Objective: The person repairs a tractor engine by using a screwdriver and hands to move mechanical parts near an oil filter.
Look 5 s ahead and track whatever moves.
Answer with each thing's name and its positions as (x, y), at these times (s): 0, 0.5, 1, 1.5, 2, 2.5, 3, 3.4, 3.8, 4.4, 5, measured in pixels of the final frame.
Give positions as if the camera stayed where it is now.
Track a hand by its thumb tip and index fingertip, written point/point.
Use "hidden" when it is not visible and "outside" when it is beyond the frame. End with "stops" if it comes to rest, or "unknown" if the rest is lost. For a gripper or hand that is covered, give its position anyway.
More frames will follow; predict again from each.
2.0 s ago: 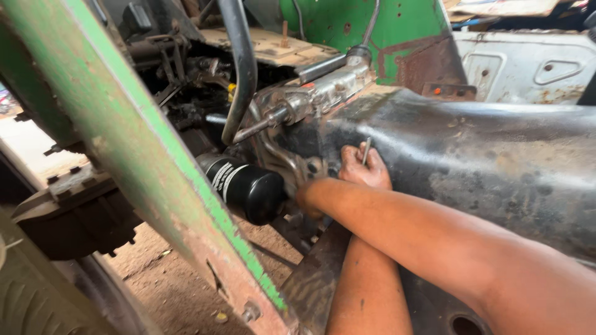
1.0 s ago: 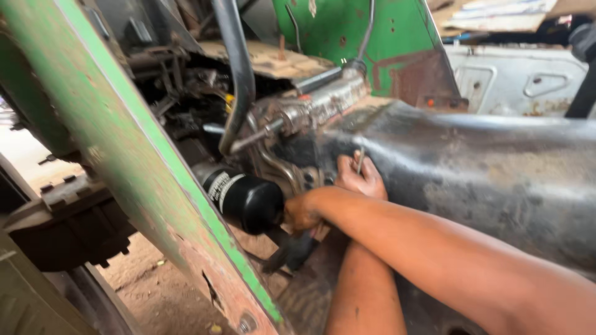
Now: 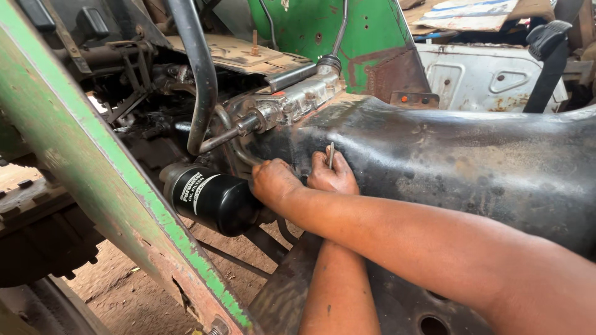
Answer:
green-handled screwdriver: (331, 158) (336, 154) (338, 160) (330, 153) (305, 145) (270, 131) (311, 117) (344, 106) (344, 100) (367, 67) (343, 70)
grey rag: (282, 230) (283, 226) (274, 216) (264, 206) (311, 121) (277, 119) (280, 107) (279, 96) (272, 132) (307, 133) (283, 150)
left hand: (336, 153)/(332, 161) (340, 152)/(331, 161) (341, 153)/(334, 164) (336, 153)/(329, 161) (305, 138)/(292, 143) (280, 132)/(258, 130) (273, 116)/(257, 107) (272, 105)/(251, 103) (251, 137)/(237, 138) (329, 131)/(306, 117) (298, 142)/(278, 154)
right hand: (273, 187)/(271, 179) (290, 214)/(286, 207) (289, 209)/(286, 204) (259, 179)/(256, 173) (325, 106)/(323, 101) (319, 135)/(320, 133) (314, 177)/(305, 152) (351, 111)/(354, 104) (360, 112)/(365, 104) (354, 92)/(369, 101) (338, 87)/(354, 66)

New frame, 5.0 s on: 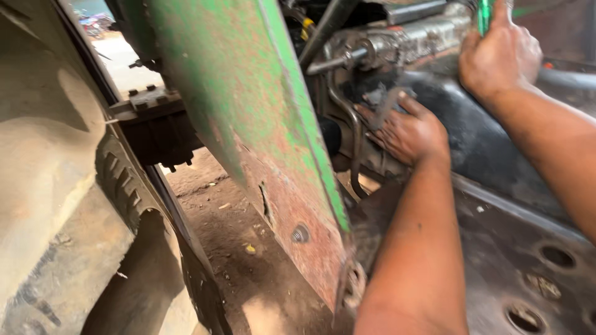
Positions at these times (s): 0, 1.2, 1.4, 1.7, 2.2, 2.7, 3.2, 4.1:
green-handled screwdriver: (484, 13) (449, 23) (468, 13) (465, 23) (461, 29) (464, 40) (478, 41) (524, 32)
grey rag: (384, 102) (417, 85) (430, 83) (418, 96) (420, 92) (418, 117) (415, 105) (448, 132)
left hand: (404, 95)/(376, 107) (448, 83)/(417, 65) (462, 85)/(434, 59) (455, 86)/(422, 65) (446, 83)/(400, 71) (458, 85)/(411, 112) (430, 97)/(415, 103) (446, 131)/(421, 121)
right hand: (470, 34)/(500, 8) (447, 40)/(458, 31) (466, 31)/(474, 21) (467, 39)/(478, 20) (461, 44)/(467, 28) (462, 46)/(467, 32) (478, 50)/(488, 33) (515, 31)/(519, 25)

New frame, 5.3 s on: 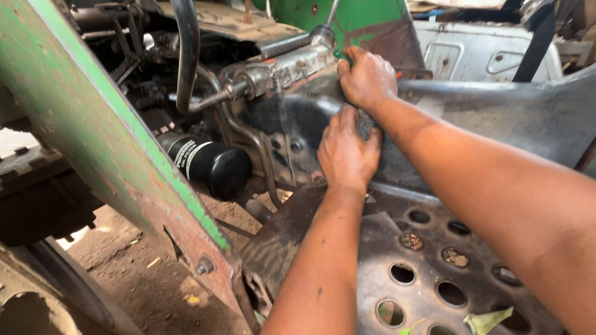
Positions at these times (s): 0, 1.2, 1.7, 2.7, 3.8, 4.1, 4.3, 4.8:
grey rag: (361, 121) (333, 114) (292, 113) (347, 94) (356, 101) (286, 127) (295, 117) (334, 89)
left hand: (370, 128)/(350, 112) (340, 118)/(328, 119) (296, 112)/(277, 114) (357, 106)/(341, 103) (359, 110)/(340, 94) (290, 119)/(270, 123) (297, 110)/(283, 120) (346, 99)/(332, 84)

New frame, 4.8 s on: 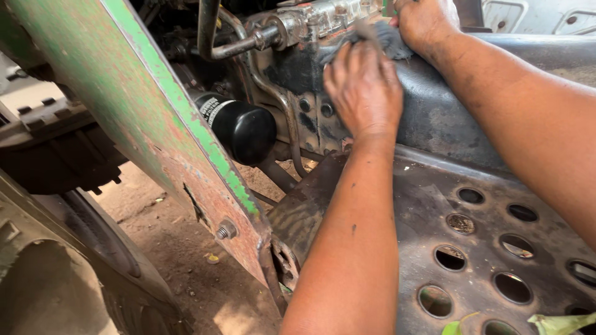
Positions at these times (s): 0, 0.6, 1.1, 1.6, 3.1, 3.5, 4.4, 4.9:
green-handled screwdriver: (388, 6) outside (386, 4) outside outside outside (390, 2) outside
grey rag: (377, 40) (329, 65) (397, 89) (392, 107) (316, 122) (301, 169) (357, 107) (336, 137)
left hand: (391, 53)/(376, 33) (341, 70)/(312, 72) (408, 111)/(388, 91) (400, 111)/(381, 98) (330, 124)/(315, 123) (340, 144)/(328, 146) (360, 114)/(349, 113) (347, 152)/(333, 152)
right hand: (395, 2)/(392, 15) (388, 2)/outside (391, 5)/outside outside (394, 1)/outside (395, 3)/outside (391, 5)/outside (391, 4)/outside

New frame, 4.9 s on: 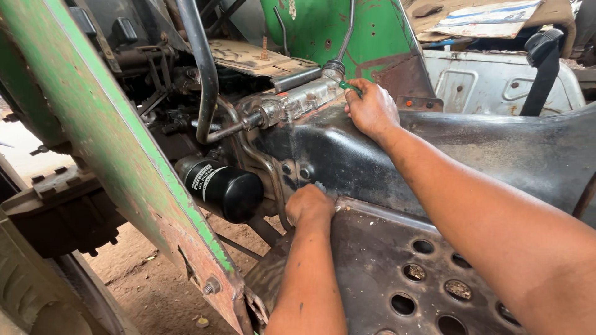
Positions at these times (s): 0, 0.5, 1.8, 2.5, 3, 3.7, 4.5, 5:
green-handled screwdriver: (346, 86) (346, 85) (343, 89) (342, 89) (341, 95) stops
grey rag: (317, 188) (279, 174) (290, 163) (304, 147) (276, 165) (281, 165) (292, 179) (279, 162)
left hand: (326, 201)/(315, 201) (288, 179)/(282, 181) (297, 167)/(297, 170) (303, 160)/(304, 166) (289, 159)/(290, 167) (301, 165)/(298, 173) (300, 175)/(305, 191) (303, 156)/(284, 165)
right hand: (349, 92)/(350, 85) (348, 92)/(349, 85) (346, 96)/(346, 86) (345, 99)/(345, 89) (341, 98)/(342, 89) stops

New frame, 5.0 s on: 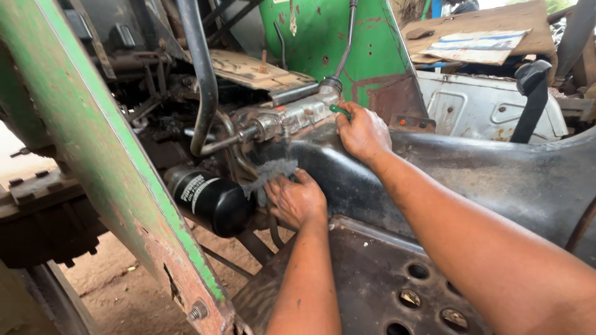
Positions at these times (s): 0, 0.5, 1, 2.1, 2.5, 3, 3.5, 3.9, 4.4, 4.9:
green-handled screwdriver: (336, 109) (337, 112) (336, 109) (340, 108) (336, 110) (343, 108) (275, 165) (297, 141) (297, 152) (297, 161)
grey rag: (272, 174) (272, 186) (270, 170) (266, 191) (281, 184) (293, 168) (288, 145) (313, 114) (247, 113) (249, 122)
left hand: (297, 169)/(277, 178) (286, 177)/(282, 197) (289, 158)/(270, 168) (281, 177)/(288, 198) (295, 184)/(291, 196) (303, 166)/(284, 174) (280, 140)/(292, 149) (301, 128)/(305, 131) (305, 150)/(302, 157) (304, 153)/(299, 158)
right hand: (337, 117)/(338, 107) (338, 118)/(339, 108) (337, 119)/(337, 107) (339, 115)/(342, 105) (338, 114)/(341, 106) (338, 117)/(342, 107) (309, 152)/(304, 149) (317, 124)/(312, 119) (259, 122)/(252, 99) (258, 136)/(249, 113)

